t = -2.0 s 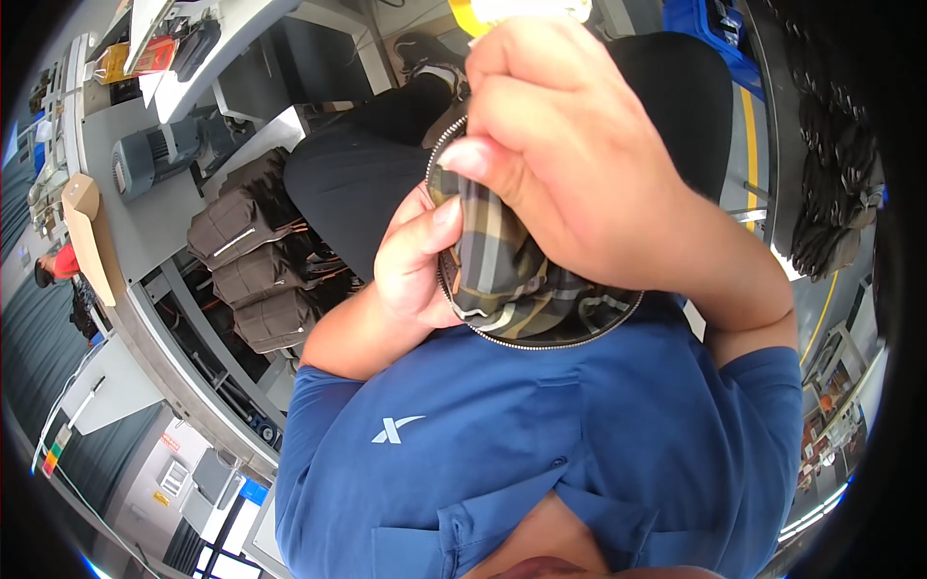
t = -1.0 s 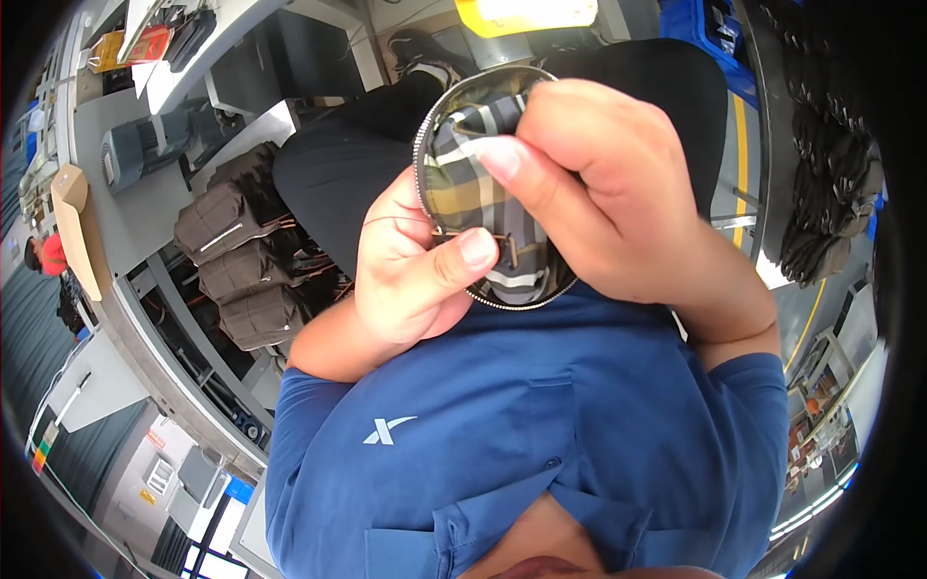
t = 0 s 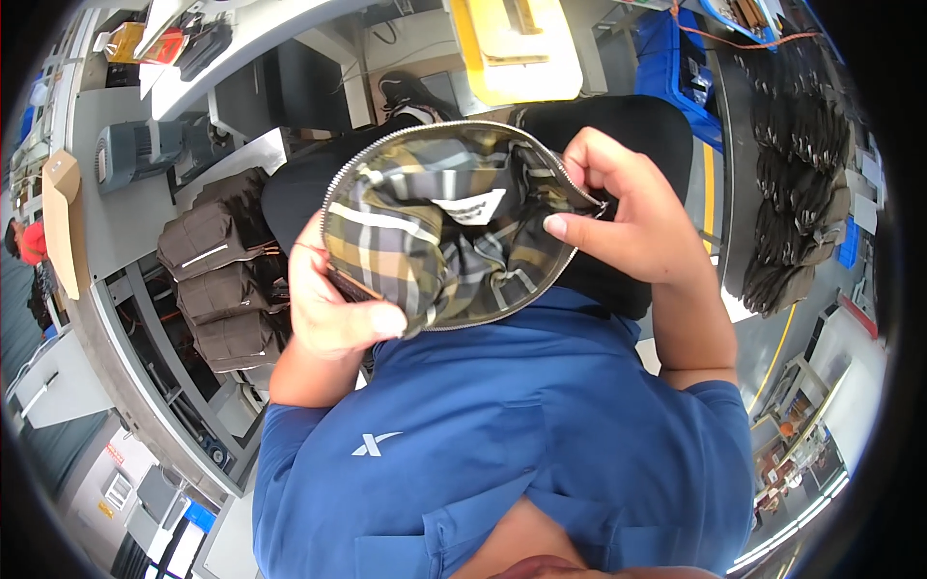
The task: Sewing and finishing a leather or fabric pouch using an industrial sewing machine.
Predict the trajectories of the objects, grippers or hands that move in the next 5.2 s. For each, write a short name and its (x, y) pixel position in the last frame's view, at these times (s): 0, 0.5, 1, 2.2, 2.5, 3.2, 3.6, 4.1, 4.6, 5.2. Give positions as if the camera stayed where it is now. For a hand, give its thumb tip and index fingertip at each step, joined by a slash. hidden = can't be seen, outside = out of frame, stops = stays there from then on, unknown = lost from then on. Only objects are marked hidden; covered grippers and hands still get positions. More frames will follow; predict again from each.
brown zip pouch with plaid lining and strap: (452, 224) (436, 217) (452, 226) (460, 252) (481, 262) (467, 312) (412, 313) (369, 188) (337, 227) (354, 245)
left hand: (397, 313)/(382, 187) (337, 221)/(351, 168) (330, 244)/(370, 193) (288, 275)/(317, 254) (284, 287)/(316, 267) (307, 401)/(277, 334) (344, 448)/(264, 386) (272, 245)/(262, 241) (303, 301)/(269, 278) (332, 279)/(305, 224)
right hand: (551, 222)/(579, 192) (560, 183)/(556, 160) (580, 210)/(565, 168) (658, 242)/(643, 184) (673, 230)/(644, 186) (668, 206)/(620, 177) (610, 263)/(598, 190) (532, 198)/(513, 186) (405, 231)/(391, 173) (409, 213)/(352, 186)

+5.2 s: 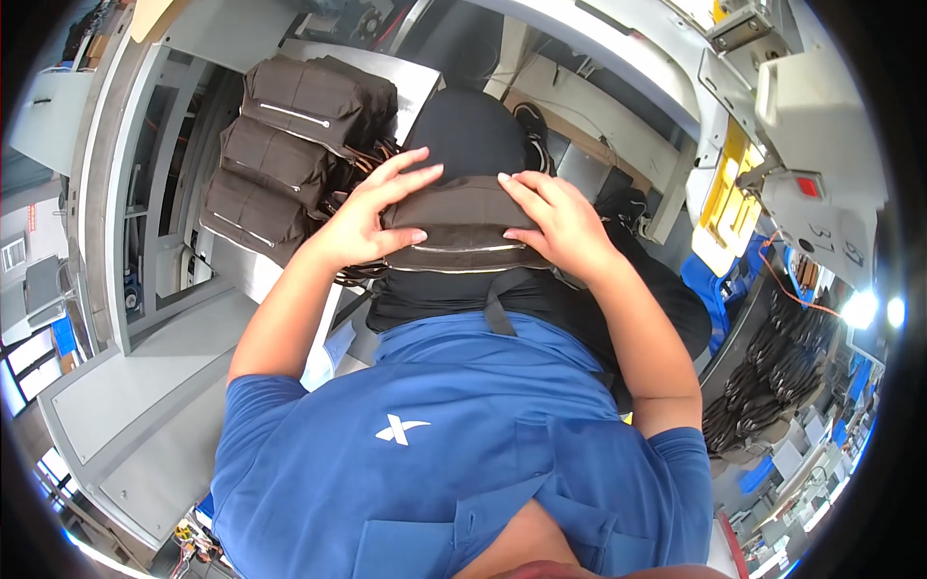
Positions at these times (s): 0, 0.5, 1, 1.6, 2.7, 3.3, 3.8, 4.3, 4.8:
brown zip pouch with plaid lining and strap: (463, 224) (444, 216) (462, 210) (458, 207) hidden (282, 103) (318, 95) stops
left hand: (418, 235)/(443, 175) (367, 192)/(377, 176) (405, 166)/(409, 175) (418, 199)/(420, 178) unknown
right hand: (518, 234)/(504, 181) (505, 260)/(492, 220) (540, 180)/(541, 191) (483, 273)/(468, 215) (468, 150)/(482, 148) (476, 182)/(480, 156) (555, 242)/(561, 220) (738, 275)/(736, 275) (786, 268)/(789, 272)

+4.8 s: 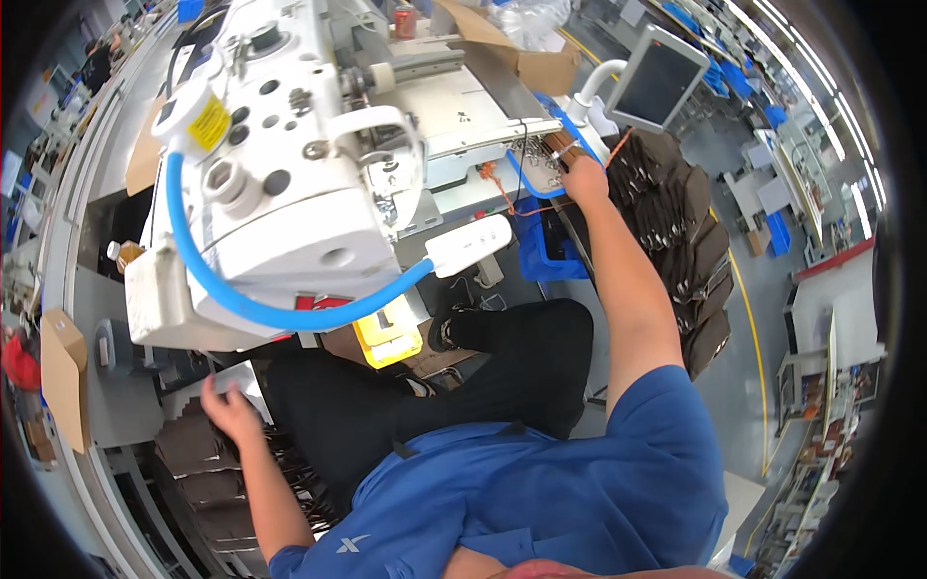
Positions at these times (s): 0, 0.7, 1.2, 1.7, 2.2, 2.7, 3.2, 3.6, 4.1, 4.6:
short dark leather strip: hidden hidden (580, 178) (426, 400) (432, 437) (426, 406) (434, 422) (446, 429) (450, 428) (461, 375)
left hand: (227, 386)/(210, 378) (352, 381)/(349, 372) (359, 384)/(354, 377) (407, 411)/(408, 377) (401, 387)/(405, 401) (421, 425)/(415, 411) (423, 432)/(420, 413) (446, 463)/(439, 419) (450, 461)/(440, 419) (456, 427)/(433, 409)
right hand: (567, 176)/(575, 172) (562, 174)/(576, 167) (579, 174)/(580, 192) (458, 396)/(468, 423) (448, 462)/(433, 434) (432, 428)/(438, 403) (440, 447)/(443, 445) (454, 447)/(460, 456) (465, 442)/(469, 454) (454, 387)/(449, 365)

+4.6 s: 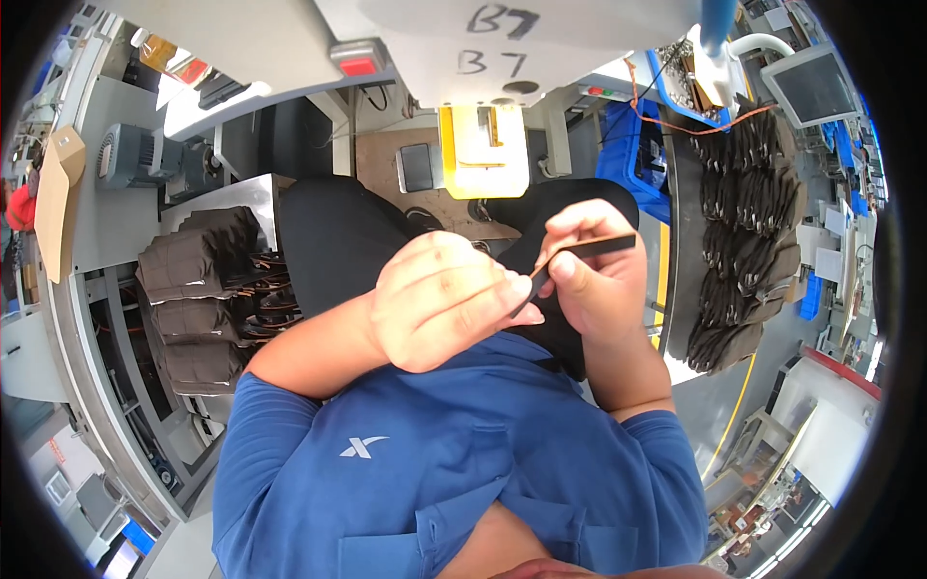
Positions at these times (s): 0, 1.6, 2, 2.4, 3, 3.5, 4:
short dark leather strip: (565, 250) (496, 133) (504, 81) stops
left hand: (526, 316)/(525, 283) (471, 209)/(482, 148) (434, 207)/(416, 159) (439, 214)/(427, 151) (435, 233)/(437, 122) (404, 224)/(385, 78) (431, 229)/(423, 135)
right hand: (554, 262)/(552, 233) (495, 108)/(489, 99) (549, 147)/(531, 124) (522, 151)/(494, 127) (495, 223)/(467, 191) (487, 242)/(469, 223) (635, 98)/(634, 88)

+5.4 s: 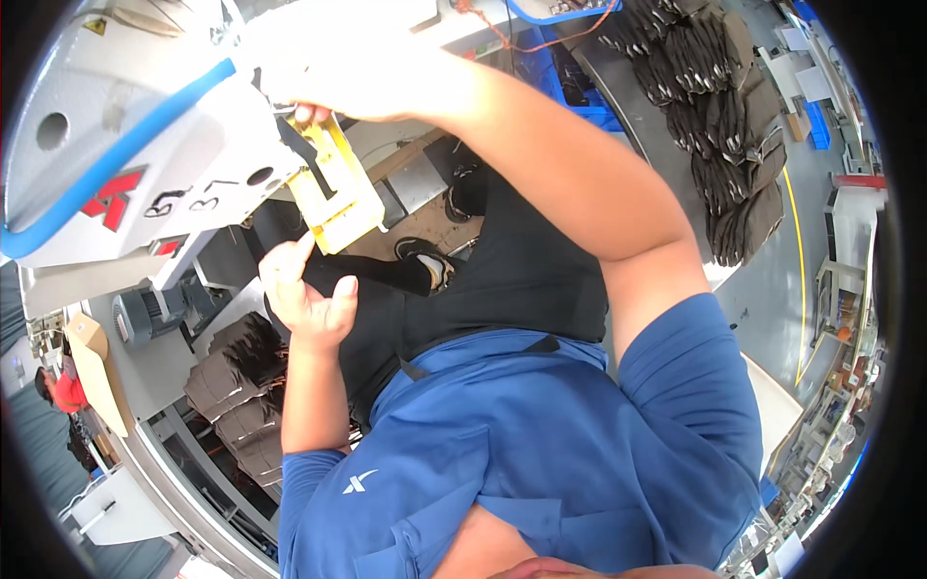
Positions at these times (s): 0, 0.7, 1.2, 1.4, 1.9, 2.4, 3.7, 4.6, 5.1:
left hand: (356, 275)/(308, 236) (352, 271)/(314, 243) (374, 229)/(376, 216) (355, 224)/(369, 224) (375, 230)/(380, 232) (391, 237)/(389, 240) (400, 247)/(396, 250) (399, 251)/(392, 252) (386, 252)/(384, 254)
right hand: (279, 88)/(260, 90) (414, 84)/(407, 70) (701, 139)/(698, 144) (621, 145)/(620, 151) (583, 136)/(581, 140) outside (447, 6)/outside (273, 134)/(267, 120) (627, 103)/(632, 89)

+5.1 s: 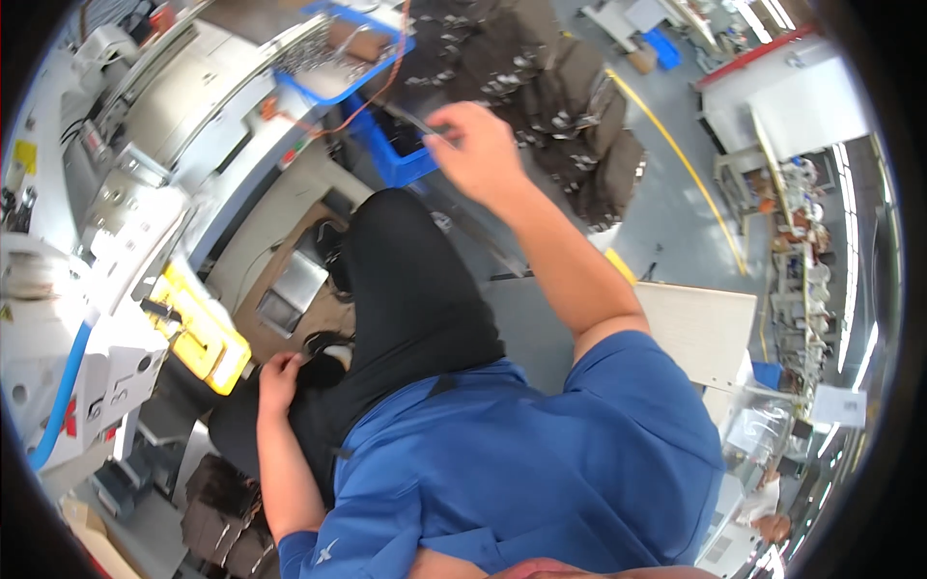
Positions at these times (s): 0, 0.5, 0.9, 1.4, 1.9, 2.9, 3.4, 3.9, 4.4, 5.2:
brown zip pouch: hidden (625, 167) (625, 168) (659, 176) (331, 382) (380, 413) (334, 381) (294, 422) (280, 414) (301, 409)
left hand: (296, 358)/(296, 359) (306, 350)/(303, 351) (312, 351)/(307, 351) (324, 357)/(317, 350) (414, 435)/(349, 405) (378, 479)/(356, 398) (300, 473)/(323, 377) (293, 464)/(284, 374) (311, 451)/(289, 357) (310, 485)/(300, 336)
right hand: (435, 142)/(438, 126) (620, 182)/(628, 204) (628, 190)/(633, 204) (711, 148)/(699, 154) (328, 376)/(320, 367) (316, 523)/(315, 410) (320, 477)/(269, 321) (347, 424)/(281, 349) (316, 404)/(290, 346) (332, 393)/(301, 342)

